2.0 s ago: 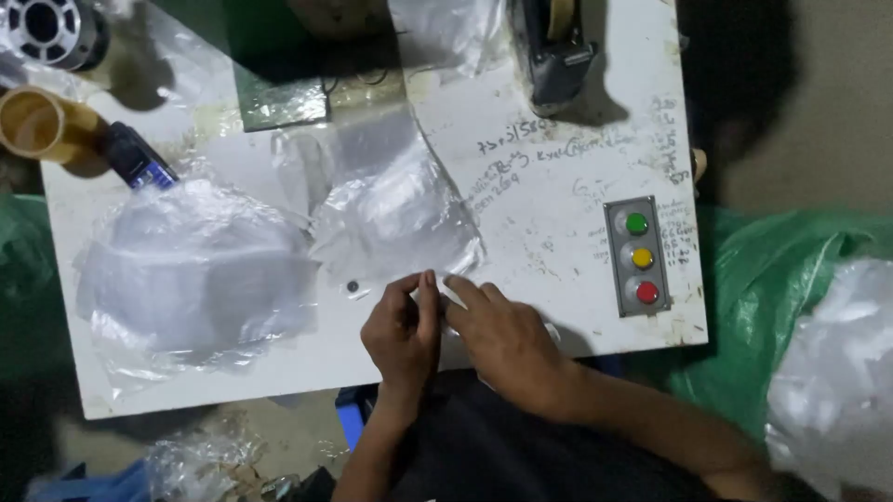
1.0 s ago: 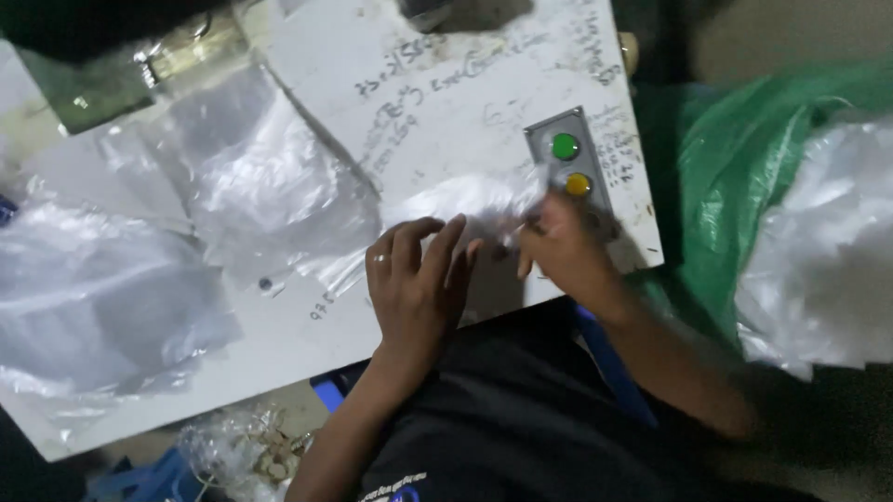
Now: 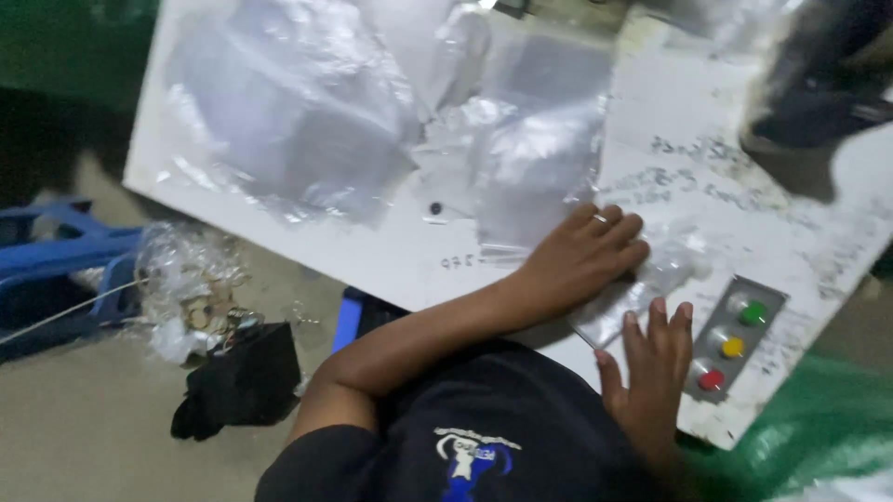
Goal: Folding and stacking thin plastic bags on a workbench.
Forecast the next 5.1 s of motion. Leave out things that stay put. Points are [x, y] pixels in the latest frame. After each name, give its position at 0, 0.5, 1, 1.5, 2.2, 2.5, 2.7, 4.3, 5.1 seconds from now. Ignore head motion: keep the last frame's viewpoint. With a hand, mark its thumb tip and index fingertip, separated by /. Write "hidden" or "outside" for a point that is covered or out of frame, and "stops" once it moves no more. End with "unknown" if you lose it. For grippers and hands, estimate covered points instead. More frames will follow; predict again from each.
folded plastic bag packet: [635, 290] [648, 298] [599, 320] [598, 325] [728, 264] [651, 255] [667, 255] hidden hidden
left hand: [632, 267]/[634, 247] [646, 291]/[646, 279] [626, 292]/[618, 279] [621, 295]/[608, 285] [693, 298]/[684, 299] [659, 302]/[652, 305] [668, 298]/[651, 301] [474, 175]/[453, 147] [540, 125]/[458, 72]
right hand: [601, 353]/[631, 314] [619, 334]/[695, 302] [624, 313]/[632, 305] [628, 310]/[639, 305] outside outside [819, 171]/[827, 193] unknown

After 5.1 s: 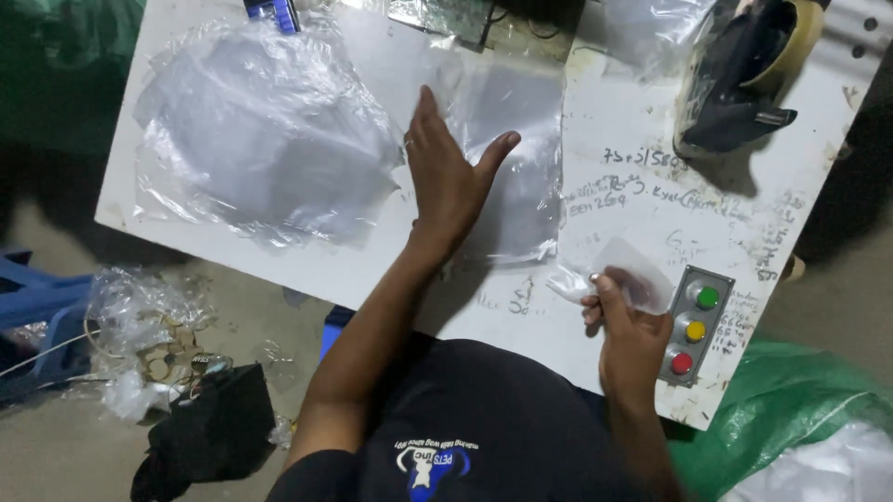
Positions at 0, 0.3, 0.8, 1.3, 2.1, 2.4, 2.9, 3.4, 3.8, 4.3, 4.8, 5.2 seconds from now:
bundle of clear plastic bags: [505, 160] [556, 158] [517, 362] [514, 324] [578, 262] [586, 257] [566, 272] [533, 274] [513, 277] [498, 236] [537, 225] [526, 215]
small clear plastic bag: [614, 276] [673, 297] hidden hidden hidden hidden hidden hidden hidden hidden hidden hidden
single clear plastic bag: hidden hidden hidden hidden hidden [366, 203] [362, 220] [479, 247] [468, 232] hidden hidden hidden
left hand: [507, 139]/[432, 96] [542, 182]/[526, 159] [492, 394]/[484, 369] [487, 310]/[465, 347] [466, 238]/[461, 236] [348, 199]/[347, 211] [377, 205]/[362, 219] [464, 226]/[470, 241] [524, 260]/[518, 259] [534, 273]/[532, 270] [523, 253]/[522, 229] [523, 249]/[523, 216]
right hand: [602, 283]/[604, 275] [669, 286]/[670, 268] [589, 359]/[540, 327] [527, 382]/[546, 304] [560, 278]/[576, 250] [571, 271]/[605, 235] [555, 288]/[572, 262] [527, 291]/[544, 267] [515, 311]/[506, 268] [526, 301]/[510, 301] [601, 238]/[596, 227] [539, 241]/[550, 227]

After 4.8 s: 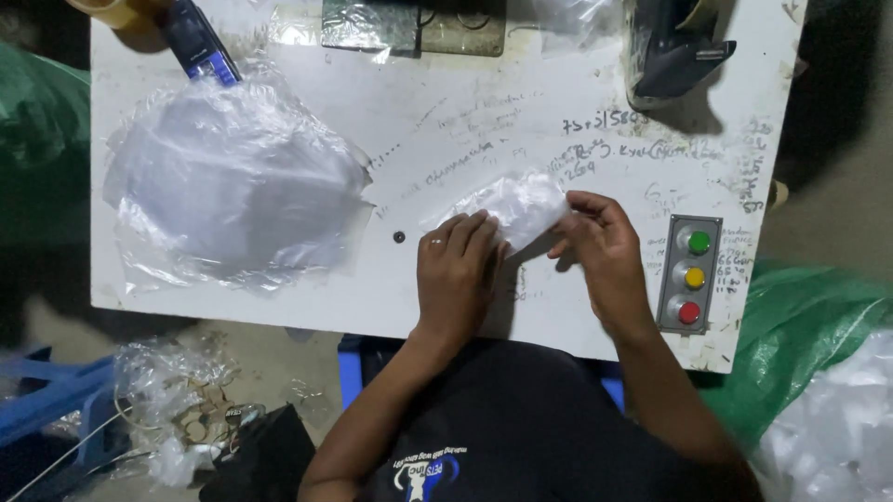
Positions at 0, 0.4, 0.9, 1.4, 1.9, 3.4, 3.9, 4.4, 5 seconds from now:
bundle of clear plastic bags: [509, 212] [498, 204] [601, 208] stops
bundle of clear plastic bags: [575, 20] [575, 20] [575, 20] outside [651, 96] [478, 272] [542, 262] [539, 268] [523, 278]
bundle of clear plastic bags: hidden hidden hidden outside [418, 98] [464, 188] stops
single clear plastic bag: hidden hidden hidden hidden hidden hidden hidden [344, 232] [383, 241]
left hand: [505, 242]/[498, 218] [505, 237]/[497, 205] outside outside [392, 94]/[395, 88] [472, 287]/[486, 299] [346, 230]/[332, 232] [376, 240]/[341, 230] [399, 245]/[391, 261]
right hand: [575, 210]/[570, 199] [519, 226]/[528, 210] [617, 87]/[635, 62] outside [663, 133]/[719, 98] [500, 335]/[506, 277] [545, 269]/[567, 240] [542, 271]/[559, 245] [521, 288]/[540, 258]

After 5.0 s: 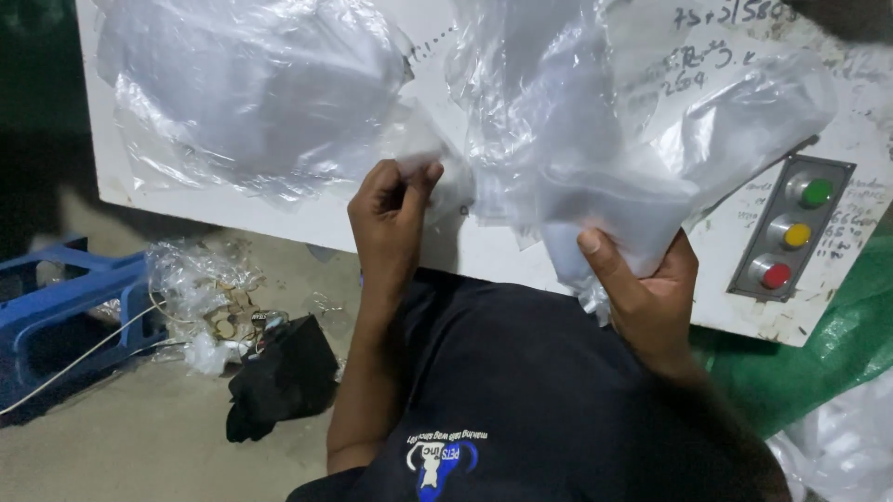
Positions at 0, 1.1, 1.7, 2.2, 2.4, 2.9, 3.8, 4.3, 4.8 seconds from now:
bundle of clear plastic bags: [611, 223] [493, 227] [497, 222] [438, 212] [449, 185] [429, 165] [465, 265] [452, 234] [461, 208]
single clear plastic bag: [421, 156] [469, 189] [434, 159] hidden hidden hidden hidden hidden hidden
left hand: [441, 163]/[429, 182] [470, 175]/[481, 185] [470, 174]/[465, 175] [514, 262]/[506, 260] [483, 228]/[465, 211] [442, 199]/[428, 169] [447, 225]/[426, 217] [420, 243]/[401, 240] [467, 243]/[459, 252]
right hand: [588, 233]/[619, 197] [518, 246]/[519, 224] [497, 252]/[500, 193] [484, 269]/[481, 251] [489, 185]/[485, 177] [452, 182]/[453, 164] [463, 233]/[471, 215] [633, 84]/[647, 70] outside

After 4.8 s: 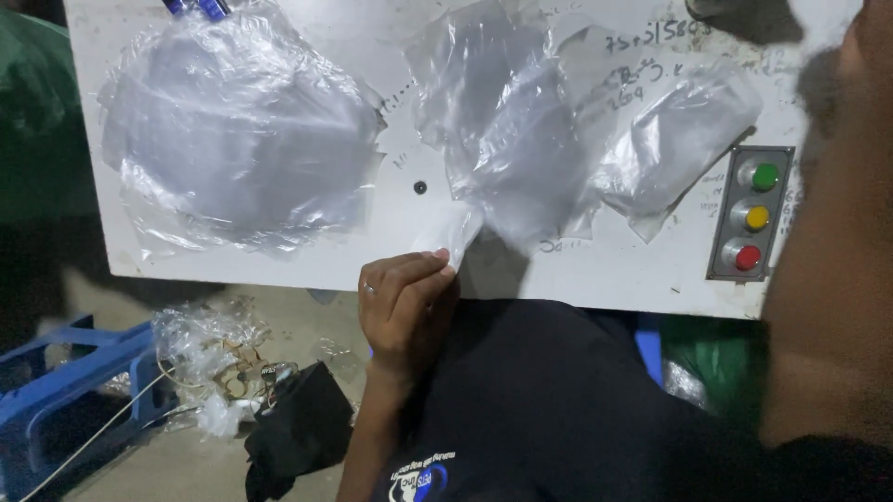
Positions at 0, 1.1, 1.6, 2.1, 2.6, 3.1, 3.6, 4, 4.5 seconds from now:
bundle of clear plastic bags: [444, 237] [546, 238] [622, 202] [593, 216] [586, 203] stops
bundle of clear plastic bags: [505, 125] [505, 125] [518, 103] [524, 308] [537, 356] [517, 297] [489, 246] [548, 228] [559, 230]
left hand: [454, 267]/[448, 277] [482, 211]/[473, 210] [521, 129]/[487, 134] [491, 309]/[489, 304] [509, 338]/[501, 343] [486, 296]/[486, 353] [472, 254]/[478, 252] [380, 189]/[355, 194] [344, 185]/[342, 200]
right hand: outside [550, 242]/[560, 220] [613, 195]/[627, 183] [573, 179]/[574, 158] [565, 294]/[540, 291] [543, 367]/[525, 275] [485, 286]/[506, 226] [526, 228]/[538, 211] [527, 231]/[544, 214]

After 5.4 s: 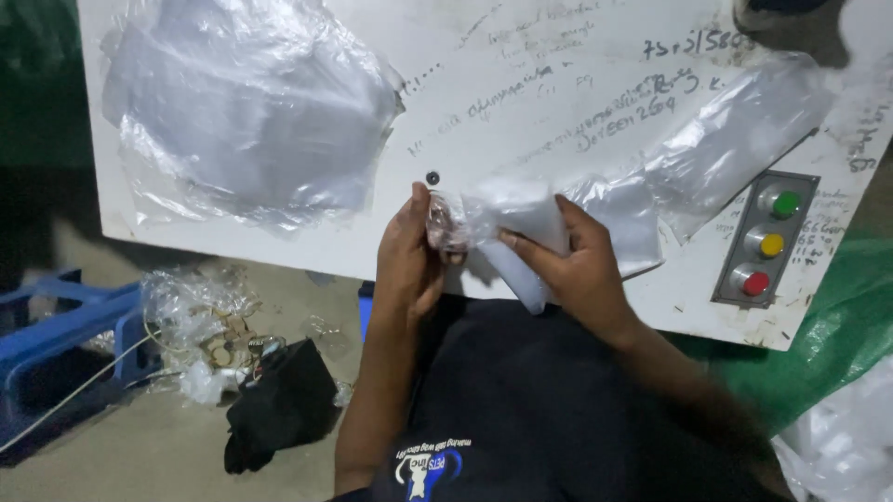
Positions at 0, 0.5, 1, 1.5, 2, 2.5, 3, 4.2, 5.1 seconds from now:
bundle of clear plastic bags: [519, 234] [505, 232] [471, 208] [474, 174] [482, 183] [498, 258] [498, 254] [497, 209] [553, 253]
single clear plastic bag: [453, 220] [441, 179] hidden hidden hidden hidden hidden hidden hidden
left hand: [428, 188]/[451, 203] [491, 204]/[478, 214] [545, 259]/[547, 247] [497, 220]/[489, 175] [474, 184]/[463, 141] [486, 234]/[477, 227] [488, 225]/[472, 210] [499, 238]/[491, 248] [547, 244]/[532, 245]
right hand: [507, 242]/[516, 209] [503, 246]/[493, 208] [519, 267]/[508, 262] [530, 189]/[546, 152] [479, 269]/[478, 215] [507, 238]/[513, 219] [513, 221]/[508, 193] unknown

